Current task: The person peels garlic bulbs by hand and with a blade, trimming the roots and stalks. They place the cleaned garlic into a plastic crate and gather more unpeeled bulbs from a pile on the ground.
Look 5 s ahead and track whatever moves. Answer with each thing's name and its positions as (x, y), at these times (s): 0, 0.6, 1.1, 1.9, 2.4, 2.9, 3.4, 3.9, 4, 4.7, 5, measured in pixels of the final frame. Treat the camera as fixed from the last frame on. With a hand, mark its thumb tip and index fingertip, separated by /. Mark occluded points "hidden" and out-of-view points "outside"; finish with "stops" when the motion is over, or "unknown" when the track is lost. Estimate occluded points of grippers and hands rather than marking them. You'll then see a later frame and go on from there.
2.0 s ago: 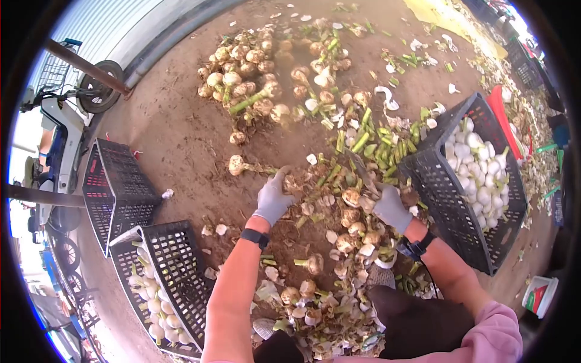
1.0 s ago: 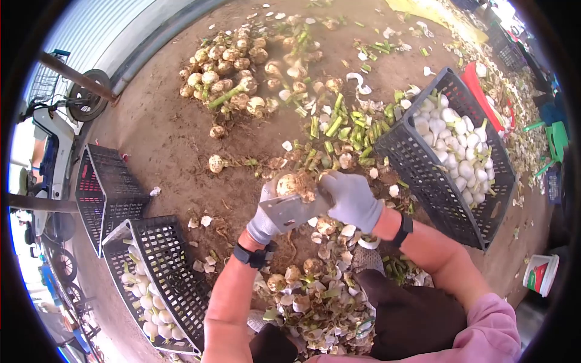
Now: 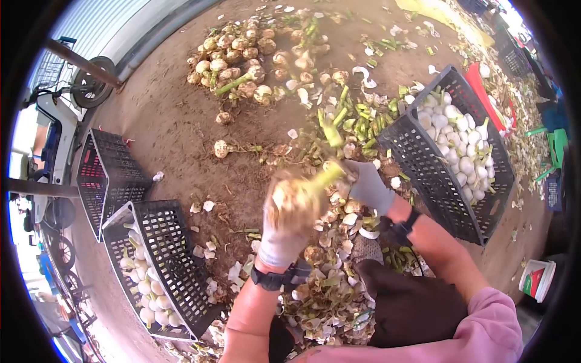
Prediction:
broad steel knife: (339, 172) (343, 146) (292, 196) (364, 130) (345, 132) (343, 130) (347, 127) (340, 133) (340, 134) (315, 172) (294, 190)
unpeeled garlic bulb: (292, 200) (262, 240) stops
unpeeled garlic bulb: (221, 148) (244, 136) (298, 167) (327, 193) hidden hidden hidden hidden hidden hidden hidden
unpeeled garlic bulb: hidden hidden hidden hidden hidden hidden (251, 147) (270, 149) (275, 148) (287, 154) (301, 161)
garlic bulb with thick green stalk: (256, 74) (256, 74) (256, 74) (256, 74) (230, 81) (275, 107) (336, 147) stops
unpeeled garlic bulb: hidden hidden hidden hidden hidden (249, 107) (265, 120) stops
garlic bulb with pale stalk: hidden hidden hidden hidden hidden (232, 102) (246, 105) stops
left hand: (292, 200)/(299, 181) (251, 148)/(237, 132) (317, 182)/(305, 159) (316, 188)/(317, 149) (225, 87)/(211, 78) (251, 120)/(230, 113) (245, 152)/(237, 141) (264, 160)/(267, 139) (273, 166)/(278, 146) (300, 162)/(292, 141) (324, 173)/(313, 141)
right hand: (344, 185)/(343, 173) (342, 174)/(345, 164) (324, 184)/(321, 175) (361, 150)/(367, 145) (363, 147)/(364, 143) (362, 145)/(364, 141) (362, 148)/(365, 143) (350, 153)/(355, 150) (351, 154)/(356, 151) (342, 175)/(342, 164) (325, 178)/(329, 169)

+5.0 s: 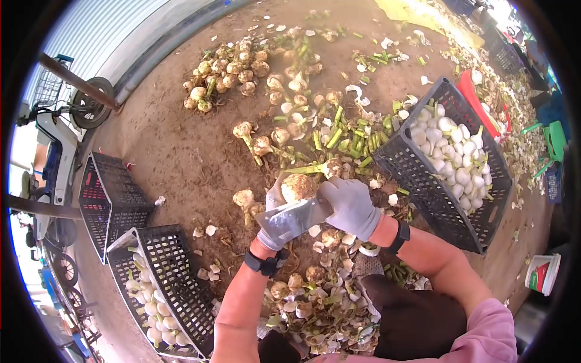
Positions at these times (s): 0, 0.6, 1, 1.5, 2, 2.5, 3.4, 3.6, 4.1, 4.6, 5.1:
broad steel knife: (292, 218) (337, 178) (359, 184) (346, 193) (347, 192) (347, 190) (316, 227) (315, 231) (364, 192) (362, 187) (360, 183)
unpeeled garlic bulb: (298, 188) (273, 205) (272, 235) stops
unpeeled garlic bulb: (243, 198) (243, 198) (243, 198) (260, 191) (332, 247) (321, 242) hidden hidden hidden hidden hidden
garlic bulb with thick green stalk: (332, 168) (332, 168) (332, 168) (332, 168) (332, 168) (332, 168) (322, 191) (323, 198) (301, 205) (328, 259) (343, 253)
left hand: (320, 204)/(308, 172) (294, 224)/(274, 194) (304, 232)/(278, 203) (277, 196)/(260, 179) (341, 246)/(324, 209) (344, 248)/(323, 216) (327, 191)/(324, 172) (337, 210)/(332, 183) (324, 227)/(292, 187) (312, 261)/(317, 231) (268, 214)/(262, 204)
right hand: (322, 204)/(325, 196) (345, 208)/(342, 192) (356, 209)/(354, 195) (343, 207)/(346, 197) (355, 180)/(357, 175) (357, 216)/(355, 201) (347, 214)/(350, 206) (346, 213)/(349, 207) (364, 210)/(362, 193) (360, 216)/(356, 204) (366, 208)/(361, 192)

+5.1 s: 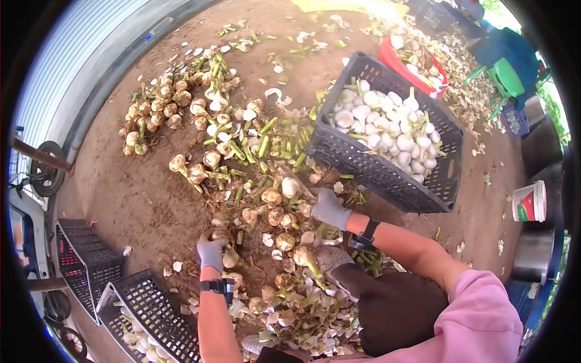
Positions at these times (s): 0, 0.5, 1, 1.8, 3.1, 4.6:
broad steel knife: (297, 182) (250, 245) (283, 190) (296, 172) (281, 186) (242, 217)
small garlic bulb: (219, 235) (237, 226) (253, 236) hidden hidden hidden
unpeeled garlic bulb: (196, 172) (196, 172) (196, 172) (198, 169) (227, 219) hidden
unpeeled garlic bulb: (212, 159) (212, 159) (212, 159) (212, 159) (212, 159) (237, 196)
left hand: (221, 237)/(214, 229) (254, 231)/(236, 210) (262, 242)/(249, 223) (212, 172)/(189, 175) (244, 230)/(216, 202) (253, 205)/(237, 187)
right hand: (309, 205)/(301, 191) (278, 230)/(273, 222) (299, 205)/(298, 195) (293, 195)/(296, 184) (288, 204)/(286, 194) (261, 201)/(260, 194)

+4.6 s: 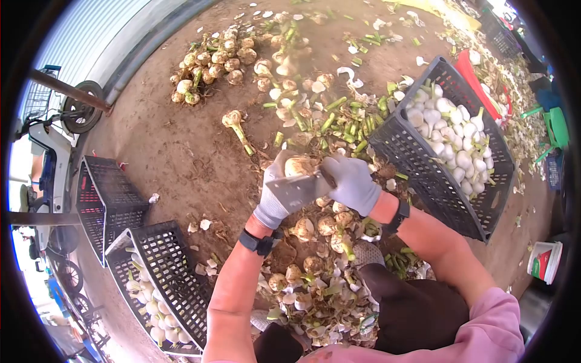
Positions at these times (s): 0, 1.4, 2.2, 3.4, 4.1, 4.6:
broad steel knife: (298, 191) (361, 140) (282, 193) (344, 138) (339, 155) (334, 171)
small garlic bulb: (284, 113) (275, 120) (286, 168) hidden hidden hidden
garlic bulb with pale stalk: (232, 119) (232, 119) (232, 119) (249, 125) (298, 183) (270, 186)
left hand: (315, 182)/(301, 158) (276, 126)/(275, 114) (306, 176)/(294, 161) (257, 136)/(241, 118) (313, 200)/(303, 162) (296, 206)/(279, 168)
right hand: (321, 179)/(324, 172) (352, 165)/(354, 159) (313, 179)/(315, 172) (343, 163)/(343, 150) (336, 164)/(339, 156) (333, 184)/(331, 169)

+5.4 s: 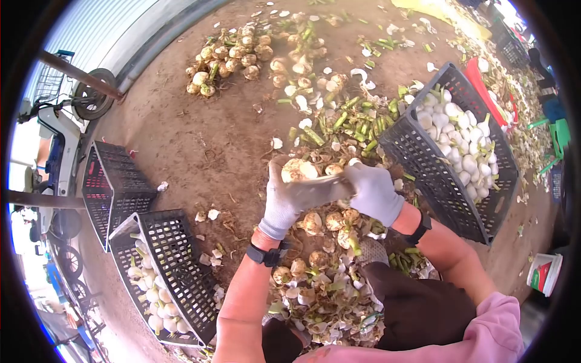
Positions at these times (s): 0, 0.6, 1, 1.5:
broad steel knife: (318, 191) (358, 145) (364, 55) (338, 41)
garlic bulb with pale stalk: (298, 172) (355, 198) hidden hidden
left hand: (311, 185)/(291, 159) (340, 220)/(335, 172) (247, 172)/(221, 164) (248, 174)/(222, 164)
right hand: (341, 192)/(345, 181) (357, 163)/(358, 155) (358, 83)/(364, 78) (341, 55)/(349, 53)

